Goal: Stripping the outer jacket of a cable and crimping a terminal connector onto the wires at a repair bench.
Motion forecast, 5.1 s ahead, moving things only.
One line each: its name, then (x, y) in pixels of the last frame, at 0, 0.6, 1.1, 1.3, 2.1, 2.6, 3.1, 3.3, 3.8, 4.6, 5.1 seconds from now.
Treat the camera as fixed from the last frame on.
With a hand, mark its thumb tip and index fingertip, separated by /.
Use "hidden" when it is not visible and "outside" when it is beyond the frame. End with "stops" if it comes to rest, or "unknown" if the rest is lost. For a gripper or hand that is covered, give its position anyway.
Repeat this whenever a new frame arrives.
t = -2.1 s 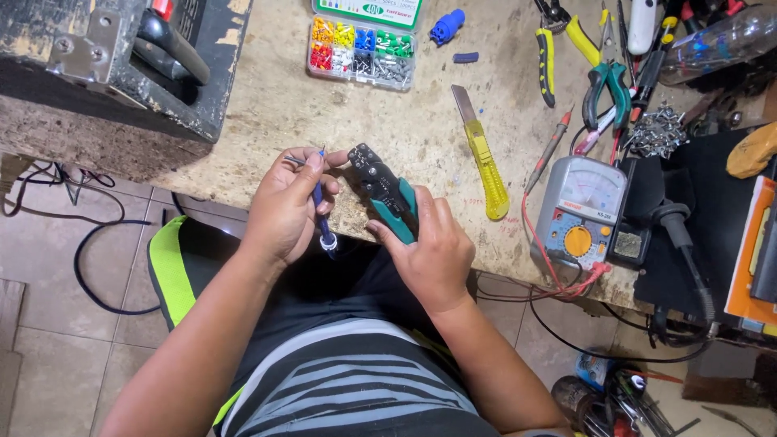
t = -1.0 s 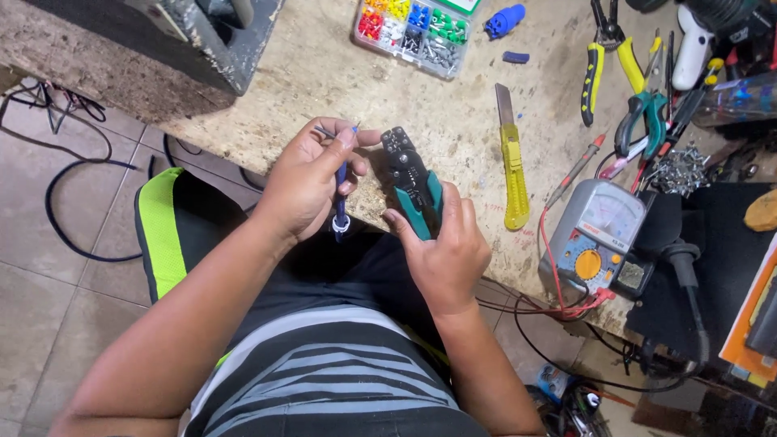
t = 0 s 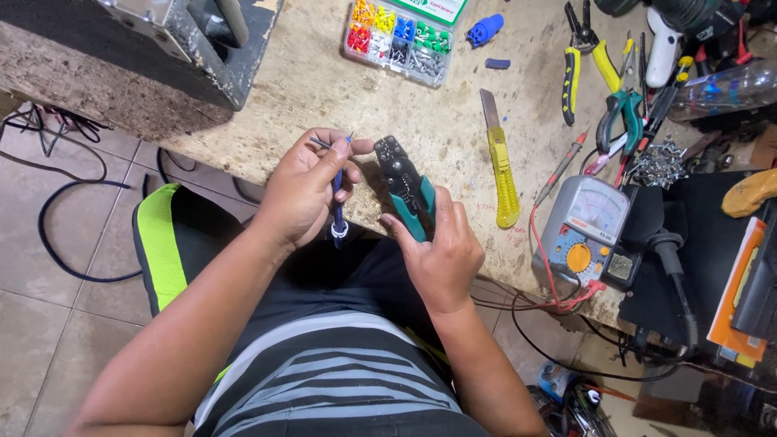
teal-handled crimping pliers: (406, 188) (420, 185) (469, 153) (475, 158) stops
blue cable with stripped end: (339, 222) (334, 222) (370, 201) (388, 210) (403, 217) (384, 201) (393, 201) (393, 200) (356, 168) (376, 147) (389, 120)
blue plastic connector: (484, 30) (484, 30) (484, 30) (484, 30) (484, 30) (484, 30) (484, 30) (484, 30) (484, 30) (484, 29) (516, 24)
yellow utility knife: (500, 160) (500, 160) (513, 126) (516, 132) (516, 132) (516, 132) (516, 132) (516, 132) (516, 132) (516, 132) hidden
left hand: (346, 138)/(345, 139) (346, 153)/(353, 146) (386, 200)/(386, 193) (396, 214)/(399, 204) (400, 225)/(406, 213) (392, 202)/(395, 185) (392, 203)/(402, 194) (388, 202)/(400, 192) (369, 170)/(368, 154) (446, 0)/outside outside
right hand: (380, 218)/(432, 187) (389, 216)/(444, 181) (443, 181)/(489, 146) (406, 219)/(408, 208) (416, 217)/(415, 216) (424, 216)/(445, 180) (404, 209)/(400, 199) (405, 204)/(400, 197) (401, 210)/(401, 199) (480, 46)/(487, 11) (517, 28)/(522, 6)

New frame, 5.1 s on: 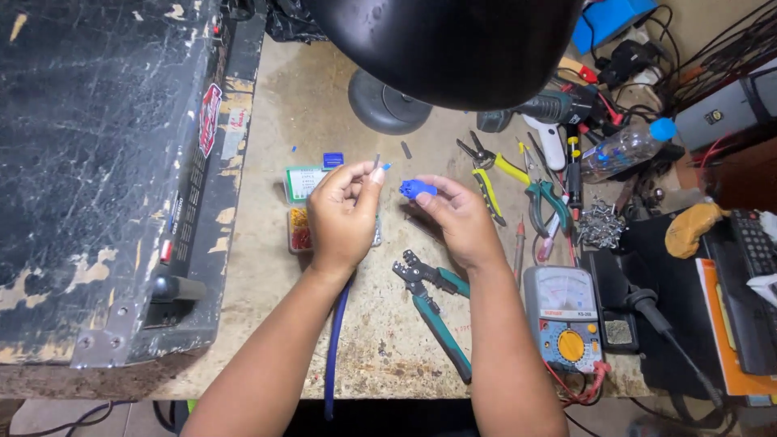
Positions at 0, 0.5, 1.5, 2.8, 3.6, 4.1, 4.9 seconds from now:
blue cable with stripped end: (340, 310) (350, 316) (353, 318) (352, 324) (352, 323) (354, 323) (369, 302)
left hand: (374, 173)/(373, 164) (381, 197)/(389, 189) (390, 198)/(389, 189) (391, 207)/(394, 201) (390, 208)/(394, 199) (394, 208)/(399, 197) (383, 198)/(386, 191)
right hand: (418, 196)/(417, 175) (431, 195)/(424, 175) (429, 193)/(427, 173) (434, 193)/(432, 177) (433, 191)/(430, 171) (429, 188)/(415, 187) (433, 189)/(432, 192)

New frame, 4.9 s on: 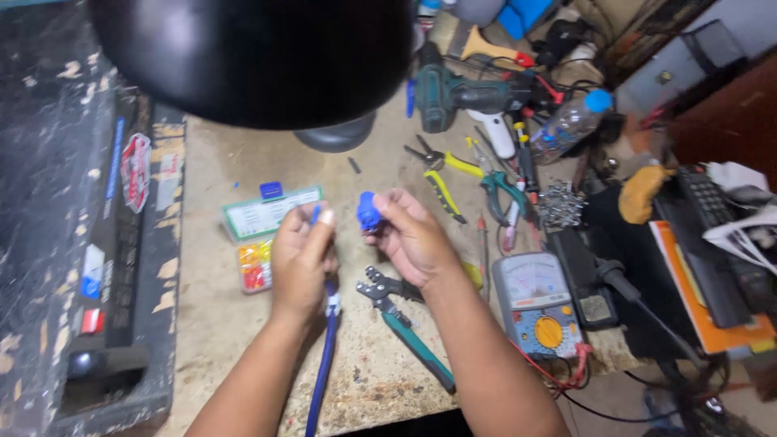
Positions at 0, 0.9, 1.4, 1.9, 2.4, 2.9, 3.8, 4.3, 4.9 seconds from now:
blue cable with stripped end: (330, 325) (338, 339) (334, 340) (324, 365) (343, 345) (357, 331) (326, 315) stops
blue plastic connector: (368, 212) (358, 233) (357, 237) (357, 282) (357, 242) (357, 215) (326, 214) stops
white magnifying glass: (495, 131) (495, 131) (468, 117) (256, 178) (303, 116) (394, 142) (350, 251) (346, 256) (347, 257)
left hand: (326, 215)/(329, 208) (345, 227)/(360, 219) (348, 220)/(357, 220) (344, 267)/(365, 260) (313, 192)/(325, 177) (332, 215)/(349, 220) (317, 200)/(335, 208) (318, 200)/(332, 215) (322, 202)/(337, 222)
right hand: (379, 197)/(379, 200) (482, 133)/(496, 114) (482, 111)/(506, 101) (290, 225)/(305, 202) (306, 165)/(330, 155) (426, 168)/(416, 153) (374, 271)/(377, 239) (371, 276)/(374, 245) (371, 277)/(375, 246)

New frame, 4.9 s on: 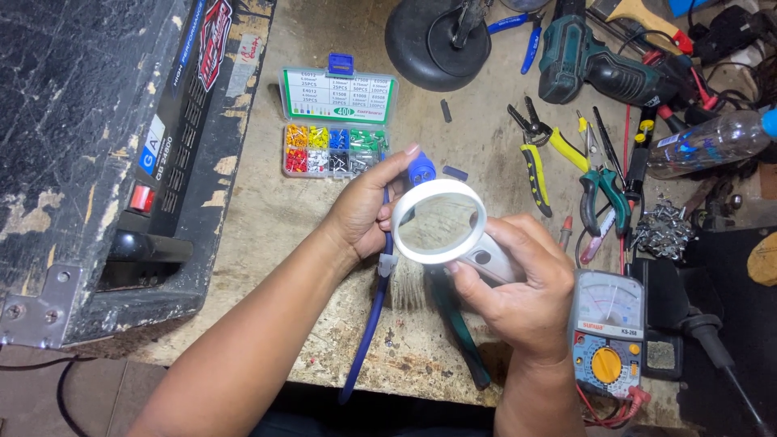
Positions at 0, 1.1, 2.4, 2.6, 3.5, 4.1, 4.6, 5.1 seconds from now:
blue cable with stripped end: (382, 279) (383, 283) (389, 289) (391, 289) (390, 292) (387, 293) (388, 294) (391, 287)
white magnifying glass: (455, 232) (456, 235) (462, 234) (463, 236) (463, 238) (463, 237) (479, 235) (489, 191)
left hand: (416, 149)/(423, 178) (422, 157)/(429, 182) (423, 159)/(450, 155) (416, 152)/(440, 155) (423, 156)/(449, 158) (420, 159)/(439, 161) (422, 158)/(439, 164) (414, 151)/(431, 155)
right hand: (454, 256)/(473, 224) (456, 260)/(476, 226) (462, 261)/(483, 226) (461, 261)/(482, 227) (463, 263)/(483, 231) (462, 261)/(483, 230) (479, 257)/(501, 227) (481, 215)/(504, 205)

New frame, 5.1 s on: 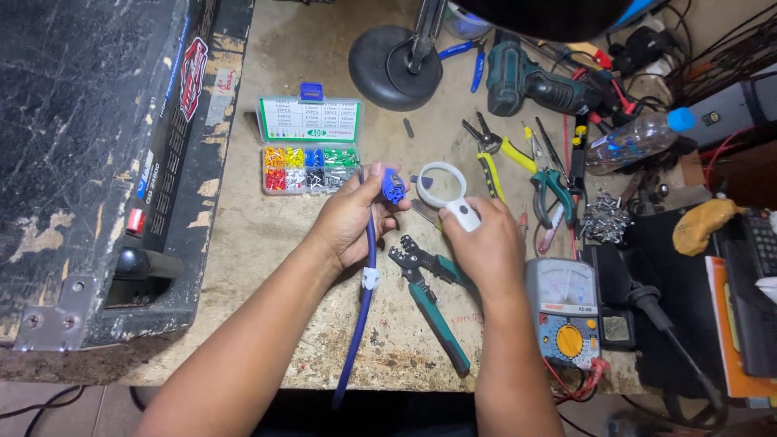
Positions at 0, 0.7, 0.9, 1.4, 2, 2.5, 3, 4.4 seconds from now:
blue cable with stripped end: (369, 289) (359, 283) (356, 284) (356, 282) (353, 290) (354, 293) (357, 291) (350, 293)
blue plastic connector: (392, 186) (382, 181) (380, 179) (379, 183) (376, 187) (376, 190) (377, 188) (381, 194)
white magnifying glass: (449, 194) (453, 203) (453, 203) (457, 197) (463, 204) stops
analog multimeter: (566, 313) (566, 313) (566, 313) (566, 313) (566, 313) (566, 313) (559, 302) (567, 332)
left hand: (379, 164)/(395, 167) (369, 162)/(388, 157) (367, 161)/(386, 156) (370, 166)/(388, 159) (369, 172)/(388, 166) (368, 174)/(387, 168) (369, 173)/(388, 166) (376, 181)/(395, 173)
right hand: (444, 216)/(464, 206) (577, 173)/(583, 164) (530, 214)/(524, 202) (473, 234)/(477, 213) (754, 183)/(739, 163) (547, 227)/(569, 203) (523, 296)/(561, 257) (530, 329)/(568, 291)

